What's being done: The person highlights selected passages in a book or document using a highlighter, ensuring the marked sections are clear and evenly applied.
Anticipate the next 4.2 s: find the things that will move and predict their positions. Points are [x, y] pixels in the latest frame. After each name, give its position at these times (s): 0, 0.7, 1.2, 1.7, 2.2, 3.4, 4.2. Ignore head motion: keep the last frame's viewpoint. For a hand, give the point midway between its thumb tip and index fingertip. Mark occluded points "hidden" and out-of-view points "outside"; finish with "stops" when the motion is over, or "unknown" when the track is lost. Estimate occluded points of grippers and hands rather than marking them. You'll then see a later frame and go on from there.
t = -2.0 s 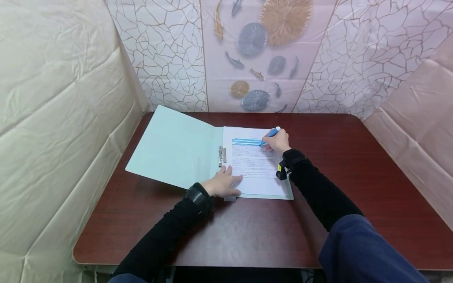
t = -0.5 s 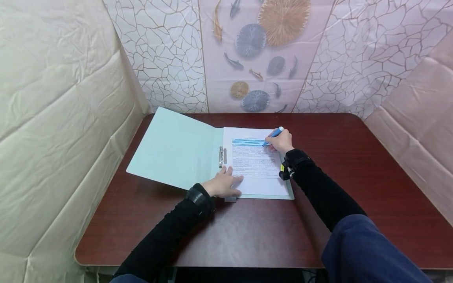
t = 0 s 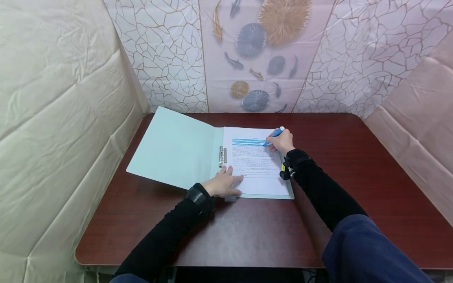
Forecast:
blue highlighter: [274, 135] [276, 136] [276, 136] [278, 136] [279, 135] [282, 135] [291, 133]
right hand: [273, 139] [274, 139] [275, 139] [276, 139] [277, 139] [280, 138] [287, 133]

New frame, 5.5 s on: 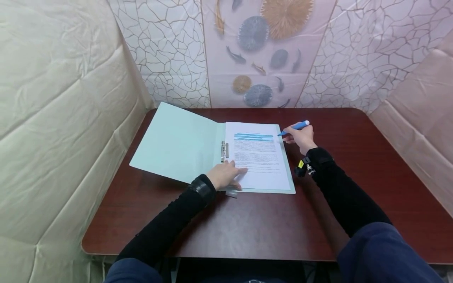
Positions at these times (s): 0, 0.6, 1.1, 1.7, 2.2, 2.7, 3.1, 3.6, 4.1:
blue highlighter: [294, 128] [296, 126] [304, 124] [304, 123] [300, 124] [298, 125] [293, 124] [283, 123] [265, 124]
printed white page with blue highlights: [255, 154] [255, 153] [255, 150] [248, 135] [219, 133] [210, 142] [209, 142] [205, 147] [205, 147]
left hand: [249, 180] [245, 182] [252, 167] [242, 161] [228, 170] [228, 174] [241, 169] stops
right hand: [291, 128] [293, 126] [299, 123] [300, 122] [297, 123] [295, 123] [290, 122] [279, 122] [263, 122]

